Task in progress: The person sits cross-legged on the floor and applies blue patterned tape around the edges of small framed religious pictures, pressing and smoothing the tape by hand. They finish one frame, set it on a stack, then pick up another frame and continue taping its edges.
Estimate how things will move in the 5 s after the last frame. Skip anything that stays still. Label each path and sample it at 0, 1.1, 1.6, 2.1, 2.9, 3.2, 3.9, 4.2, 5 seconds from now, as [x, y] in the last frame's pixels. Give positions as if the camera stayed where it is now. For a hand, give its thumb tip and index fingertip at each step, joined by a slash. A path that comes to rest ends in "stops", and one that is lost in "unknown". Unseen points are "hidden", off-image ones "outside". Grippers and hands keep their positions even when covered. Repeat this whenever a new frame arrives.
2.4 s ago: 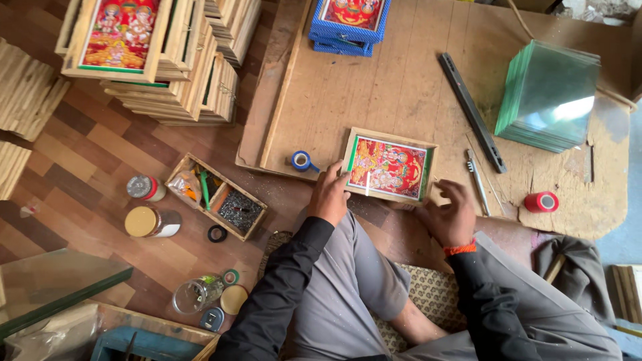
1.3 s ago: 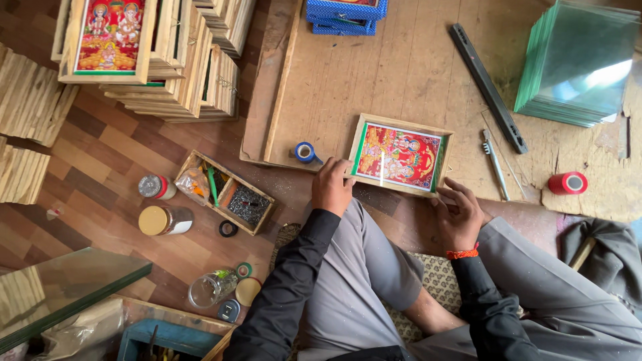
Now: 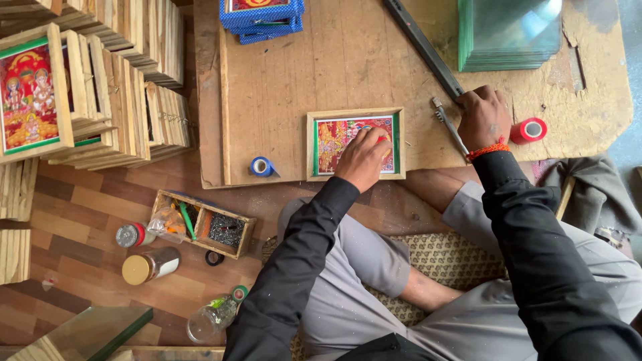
wooden framed religious picture: [355, 144] [354, 143] [354, 143] [354, 143] [354, 143] [354, 143] [354, 143] [354, 143] [373, 147]
long black metal straightedge: [429, 55] [404, 118] [403, 118] [401, 117] [398, 116] [398, 117] [405, 118] [419, 126] [419, 126]
silver glass cutter: [449, 127] [455, 121] [447, 196] [425, 197] [418, 124] [421, 103] [452, 176] [453, 107] [453, 107]
left hand: [379, 152]/[387, 146] [408, 186]/[409, 124] [405, 191]/[410, 125] [401, 189]/[407, 125] [397, 189]/[400, 122] [399, 190]/[401, 123] [411, 190]/[410, 129] [362, 143]/[336, 110] [364, 134]/[328, 95]
right hand: [468, 109]/[460, 103] [464, 137]/[463, 113] [457, 183]/[452, 186] [422, 191]/[426, 184] [410, 118]/[414, 114] [410, 103]/[415, 103] [442, 170]/[446, 165] [442, 134]/[433, 121] [429, 78]/[441, 60]

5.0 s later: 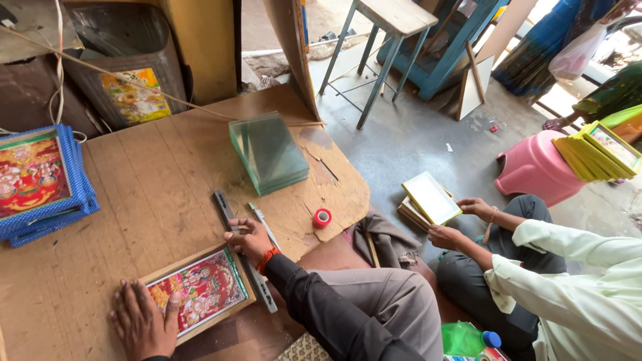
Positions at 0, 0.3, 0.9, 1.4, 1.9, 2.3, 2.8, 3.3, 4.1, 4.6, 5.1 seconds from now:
wooden framed religious picture: [198, 292] [194, 293] [186, 298] [192, 294] [205, 282] stops
blue patterned tape roll: outside outside outside outside outside outside [180, 347] [240, 344] [265, 323] stops
long black metal straightedge: [245, 251] [245, 251] [237, 240] [247, 233] stops
left hand: [181, 286]/[131, 268] [178, 288]/[132, 272] [155, 360]/[129, 339] [153, 359]/[140, 341] [144, 333]/[144, 315] [131, 346]/[117, 324] outside/[140, 336] [211, 350]/[209, 351] [136, 325]/[128, 332] [142, 322]/[130, 329] [140, 322]/[131, 329]
right hand: [210, 225]/[217, 209] [215, 214]/[220, 202] [242, 265]/[231, 261] [236, 315]/[232, 306] [234, 325]/[232, 321] [229, 336]/[229, 327] outside/[216, 347] outside/[220, 352] [249, 341]/[238, 324] [254, 337]/[234, 316] [250, 336]/[235, 318]

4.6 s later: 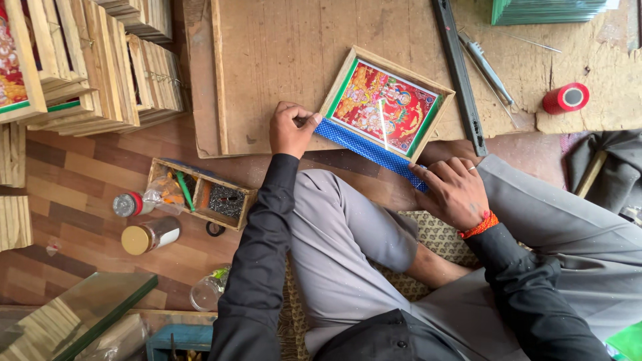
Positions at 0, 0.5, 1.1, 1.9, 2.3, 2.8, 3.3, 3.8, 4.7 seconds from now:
wooden framed religious picture: [385, 106] [385, 106] [384, 108] [386, 109] [379, 126] stops
left hand: [319, 117]/[309, 117] [319, 116]/[309, 118] [327, 120]/[300, 99] [329, 115]/[325, 101] [335, 158]/[319, 130] [333, 167]/[328, 132] [331, 167]/[326, 132] [321, 167]/[324, 133] [295, 161]/[316, 131]
right hand: [417, 195]/[410, 163] [413, 191]/[408, 165] [411, 169]/[403, 142] [426, 164]/[411, 145] [418, 174]/[413, 157] [411, 179]/[408, 154] [406, 179]/[404, 152] [403, 185]/[399, 151] [311, 165]/[303, 115]

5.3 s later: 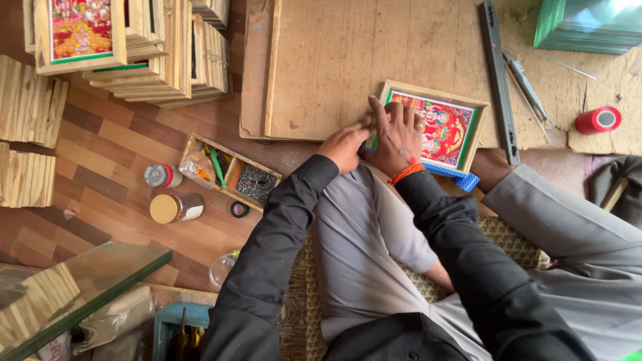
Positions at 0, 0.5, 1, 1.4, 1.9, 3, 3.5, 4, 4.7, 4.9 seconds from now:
wooden framed religious picture: [428, 128] [429, 129] [438, 129] [464, 157] [431, 253] [437, 252] [467, 266] [477, 253] [470, 265] [478, 259]
blue patterned tape roll: [467, 182] [467, 182] [467, 182] [549, 152] [430, 218] [388, 191] [394, 183] [390, 178] [378, 184] [380, 178]
left hand: [353, 147]/[377, 127] [353, 147]/[381, 125] [366, 148]/[386, 127] [404, 172]/[406, 146] [413, 208]/[419, 222] [426, 244]/[403, 196] [426, 233]/[397, 186] [433, 225]/[391, 178] [427, 239]/[380, 180] [432, 230]/[380, 175]
right hand: [363, 148]/[374, 95] [459, 178]/[449, 136] [442, 153]/[437, 149] [488, 181]/[500, 176] [449, 274]/[464, 263] [446, 268]/[460, 256] [449, 267]/[458, 240] [484, 262]/[490, 238] [422, 254]/[421, 225] [440, 255]/[443, 229]

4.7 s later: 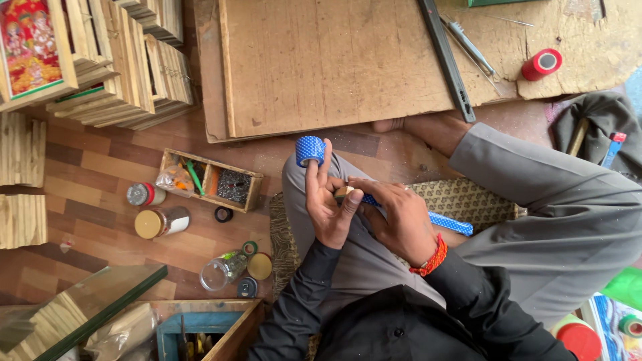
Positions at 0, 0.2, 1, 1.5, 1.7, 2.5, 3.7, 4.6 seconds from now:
wooden framed religious picture: [403, 211] [408, 207] [368, 198] [351, 191] [349, 190] [347, 180] [380, 99] [385, 82]
blue patterned tape roll: [310, 151] [312, 146] [300, 139] [286, 139] [284, 140] [280, 142] [266, 121] [400, 177]
left hand: [356, 192]/[313, 148] [363, 184]/[314, 145] [321, 165]/[296, 135] [298, 158]/[283, 132] [293, 160]/[281, 133] [290, 162]/[279, 134] [243, 137]/[263, 130] [400, 203]/[385, 161]
right hand: [361, 209]/[353, 182] [379, 208]/[375, 182] [464, 239]/[461, 227] [430, 227]/[441, 215] [425, 222]/[445, 219] [422, 209]/[437, 202] [394, 122]/[390, 116] [400, 194]/[415, 170]

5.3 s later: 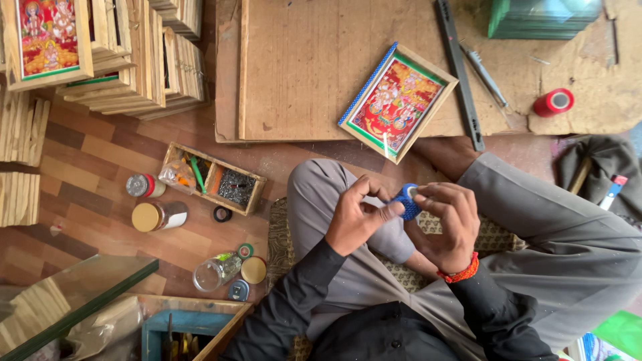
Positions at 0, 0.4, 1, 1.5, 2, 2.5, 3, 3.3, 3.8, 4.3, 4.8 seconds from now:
blue patterned tape roll: [406, 202] [415, 177] [414, 167] [411, 169] [410, 168] [408, 167] [408, 167] hidden hidden hidden hidden
left hand: [396, 203]/[385, 201] [334, 123]/[322, 129] [340, 114]/[328, 120] [340, 113]/[330, 120] [341, 112]/[330, 117] [380, 136]/[365, 96] [371, 135]/[370, 106] [370, 136]/[366, 107] [358, 137]/[349, 101] [354, 146]/[350, 106] [335, 141]/[348, 107]
right hand: [409, 210]/[420, 195] [405, 182]/[406, 171] [406, 175]/[401, 148] [406, 177]/[398, 150] [405, 175]/[397, 147] [409, 180]/[398, 151] [410, 183]/[412, 147] [401, 152]/[417, 130] [404, 152]/[413, 134] [387, 161]/[390, 127] [356, 151]/[351, 132]

